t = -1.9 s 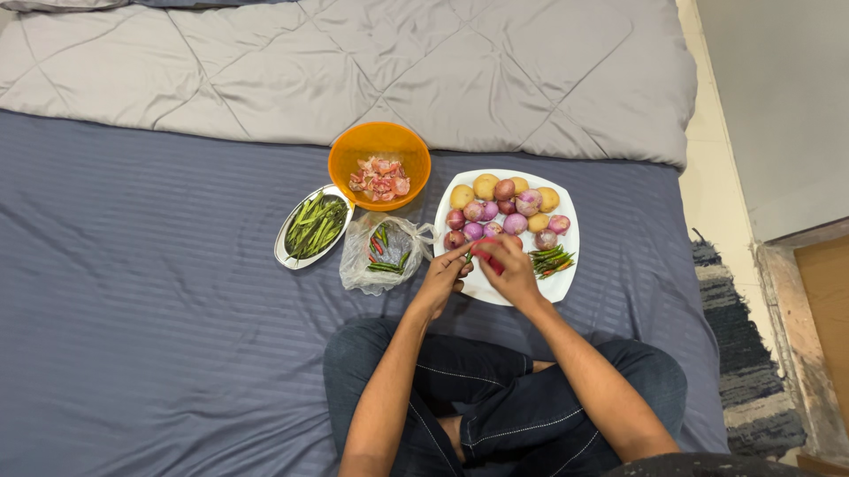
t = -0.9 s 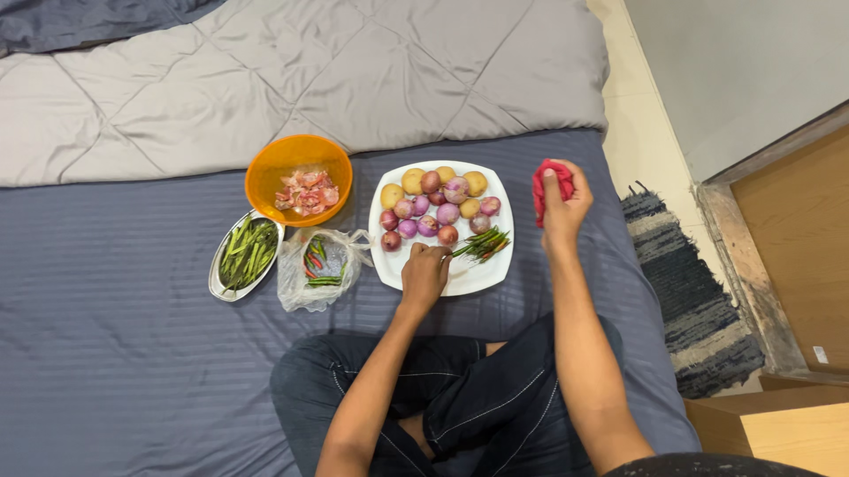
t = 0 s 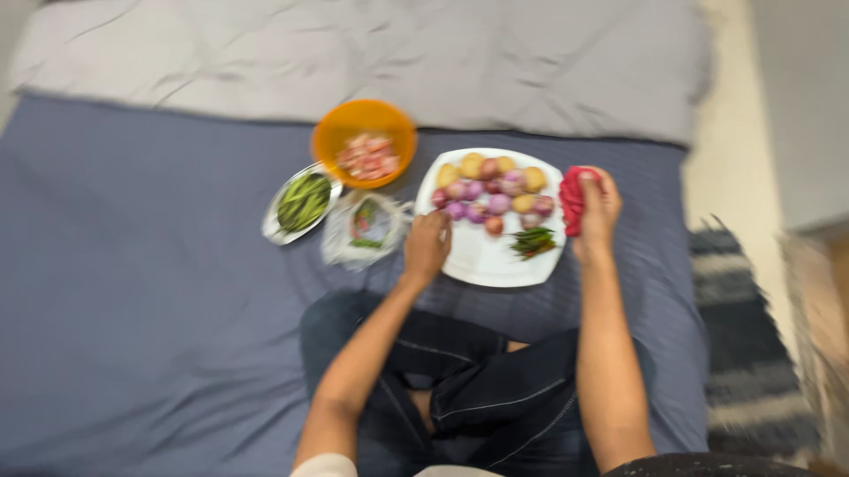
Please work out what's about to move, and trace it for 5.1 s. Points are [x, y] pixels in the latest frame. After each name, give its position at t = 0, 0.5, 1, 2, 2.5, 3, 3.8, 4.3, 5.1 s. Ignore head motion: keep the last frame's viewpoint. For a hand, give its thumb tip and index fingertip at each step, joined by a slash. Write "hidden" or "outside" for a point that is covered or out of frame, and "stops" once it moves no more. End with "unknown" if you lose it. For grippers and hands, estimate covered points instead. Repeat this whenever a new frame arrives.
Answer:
red cloth: [573, 199] [496, 220] [481, 224] [450, 233] [445, 237] [444, 237] [442, 239] [450, 233] [487, 212]
left hand: [448, 223]/[447, 219] [368, 226]/[368, 225] [362, 227]/[360, 225] [432, 244]/[442, 236] [434, 245]/[445, 233] [436, 244]/[445, 231] [434, 241]/[447, 229] [434, 240]/[447, 229] [444, 244]/[456, 232]
right hand: [585, 175]/[580, 173] [506, 193]/[492, 195] [480, 206]/[474, 201] [441, 241]/[440, 227] [438, 243]/[437, 229] [435, 243]/[434, 230] [437, 244]/[435, 231] [440, 242]/[439, 229] [479, 217]/[483, 208]

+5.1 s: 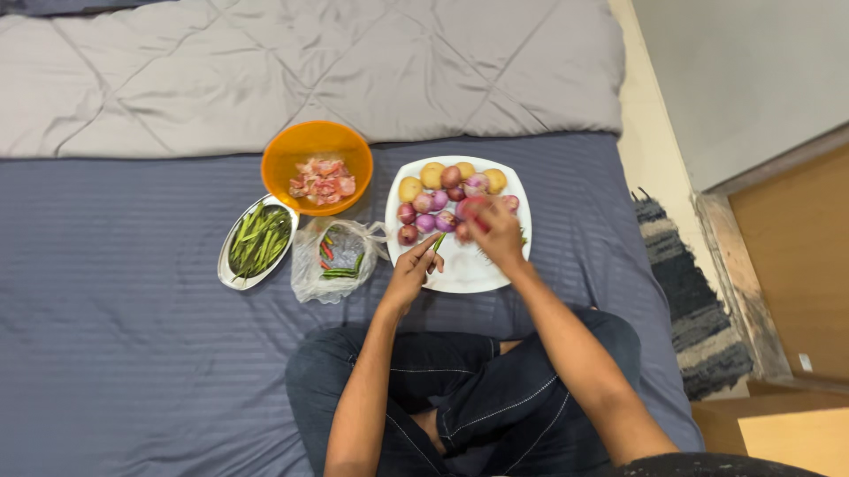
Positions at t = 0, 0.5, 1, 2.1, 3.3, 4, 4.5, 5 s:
red cloth: [474, 212] [574, 180] [560, 189] [475, 229] [432, 257] [437, 257] [454, 242] [448, 251]
green chili: [438, 241] [512, 259] hidden hidden hidden hidden hidden hidden
green chili: hidden hidden hidden hidden [418, 252] [426, 254] [435, 248] [432, 251]
left hand: [433, 251]/[442, 236] [505, 267]/[503, 265] [437, 256]/[431, 253] [344, 252]/[345, 247] [419, 250]/[422, 244] [424, 250]/[433, 246] stops
right hand: [465, 218]/[468, 208] [570, 169]/[576, 163] [567, 166]/[563, 161] [477, 204]/[466, 207] [429, 265]/[426, 242] [435, 264]/[428, 245] [448, 257]/[443, 234] [445, 258]/[437, 239]

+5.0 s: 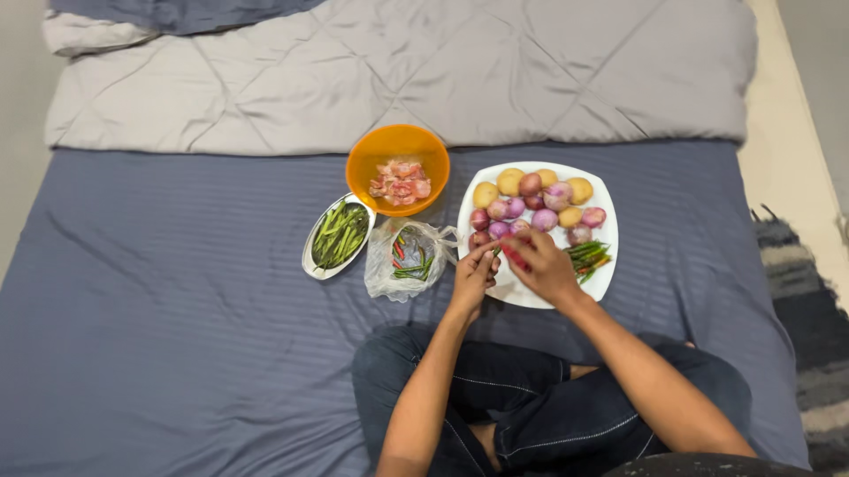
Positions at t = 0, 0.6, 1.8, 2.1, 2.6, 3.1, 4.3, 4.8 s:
red cloth: [515, 253] [510, 249] [510, 252] [515, 247] [516, 245] [509, 257] [617, 208] [525, 259]
left hand: [492, 253]/[501, 243] [491, 256]/[500, 244] [490, 255]/[501, 243] [492, 255]/[501, 245] [492, 254]/[504, 247] [493, 255]/[505, 250] [583, 262]/[570, 245] [516, 260]/[511, 251]
right hand: [510, 260]/[505, 240] [505, 258]/[506, 236] [504, 262]/[500, 240] [506, 255]/[507, 235] [509, 254]/[508, 235] [506, 270]/[499, 250] [624, 192]/[621, 182] [520, 251]/[512, 238]

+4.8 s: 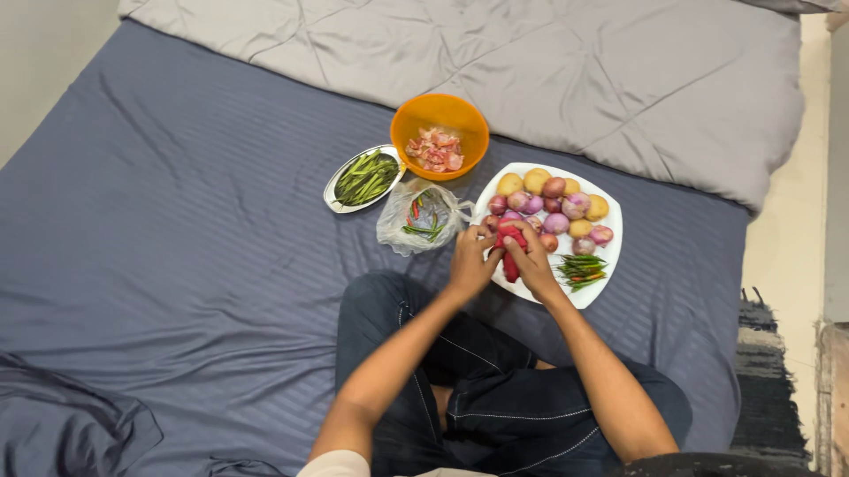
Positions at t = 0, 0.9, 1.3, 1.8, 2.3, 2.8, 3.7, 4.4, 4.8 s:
red cloth: [509, 248] [558, 225] [521, 228] [501, 239] [502, 239] [504, 235] [519, 232] [497, 242] [512, 236]
curved green chili: hidden hidden [467, 228] [490, 240] [492, 241] [493, 239] [496, 236] [488, 241] [497, 240]
left hand: [502, 249]/[499, 240] [403, 218]/[405, 219] [459, 235]/[464, 226] [484, 242]/[495, 236] [493, 245]/[501, 235] [487, 238]/[498, 231] [484, 237]/[494, 234] [485, 236]/[497, 232] [489, 240]/[500, 239]
right hand: [507, 239]/[502, 227] [575, 207]/[565, 201] [517, 228]/[521, 215] [493, 240]/[497, 226] [494, 242]/[497, 226] [496, 236]/[500, 221] [511, 232]/[516, 218] [489, 245]/[491, 231] [504, 236]/[505, 222]

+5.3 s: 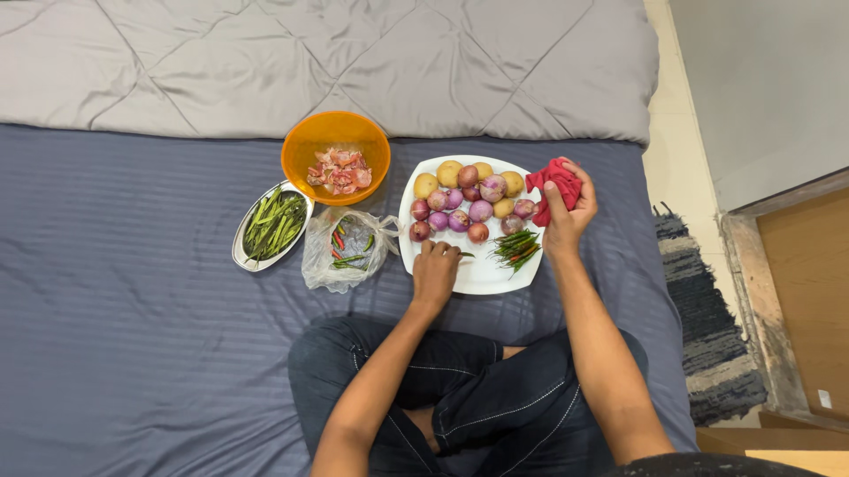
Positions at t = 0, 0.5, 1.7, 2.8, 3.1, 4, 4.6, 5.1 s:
red cloth: [554, 188] [543, 191] [474, 222] [447, 246] [453, 238] [454, 235] [446, 241] [454, 234]
green chili: [349, 258] [349, 258] [382, 229] [431, 244] [435, 239] stops
left hand: [460, 258]/[457, 253] [447, 254]/[441, 248] [378, 239]/[376, 235] [431, 245]/[439, 238] [432, 245]/[438, 235] stops
right hand: [548, 181]/[562, 165] [543, 181]/[554, 164] [467, 220]/[471, 202] [443, 254]/[437, 235] [446, 246]/[441, 227] [448, 243]/[443, 223] [443, 252]/[435, 235] [448, 244]/[442, 225]

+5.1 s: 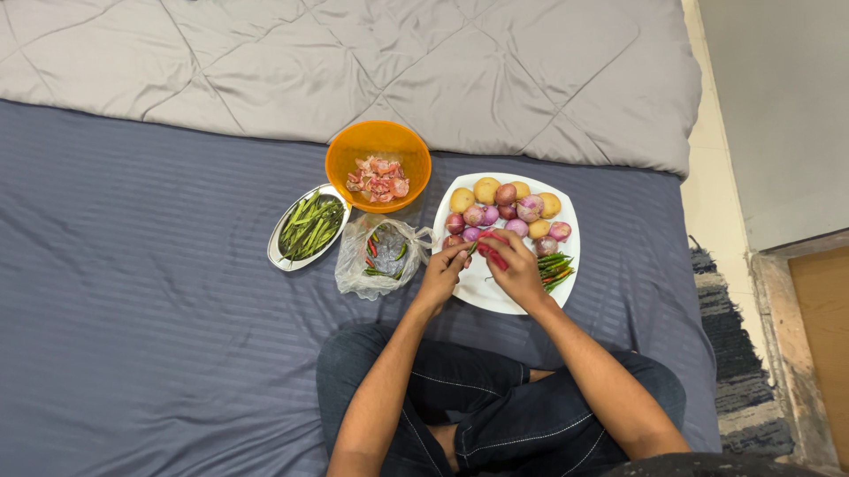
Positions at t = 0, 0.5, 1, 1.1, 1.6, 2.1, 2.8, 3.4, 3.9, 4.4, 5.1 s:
red cloth: [492, 249] [491, 252] [479, 261] [486, 257] [513, 236] [565, 216] [547, 226] [524, 233] [483, 252] [489, 252] [491, 265]
green chili: [472, 248] [474, 250] [468, 252] [467, 253] [473, 254] [505, 280] [509, 284] [509, 284] hidden hidden hidden
short green chili: [402, 250] [402, 250] [402, 250] [402, 250] [402, 250] [402, 250] [400, 250] [399, 250] [466, 245] [473, 250] [473, 255]
left hand: [466, 253]/[476, 244] [469, 256]/[476, 243] [462, 256]/[472, 243] [462, 257]/[473, 245] [467, 260]/[477, 245] [489, 281]/[491, 278] [392, 256]/[392, 250] [401, 250]/[398, 246] [464, 248]/[472, 241] [473, 253]/[478, 244] [472, 255]/[476, 249]
right hand: [486, 258]/[482, 239] [486, 261]/[481, 241] [478, 268]/[472, 249] [481, 264]/[474, 246] [507, 243]/[503, 222] [553, 216]/[561, 198] [539, 224]/[543, 207] [514, 237]/[516, 219] [478, 259]/[476, 242] [481, 258]/[480, 240] [483, 250]/[482, 244]

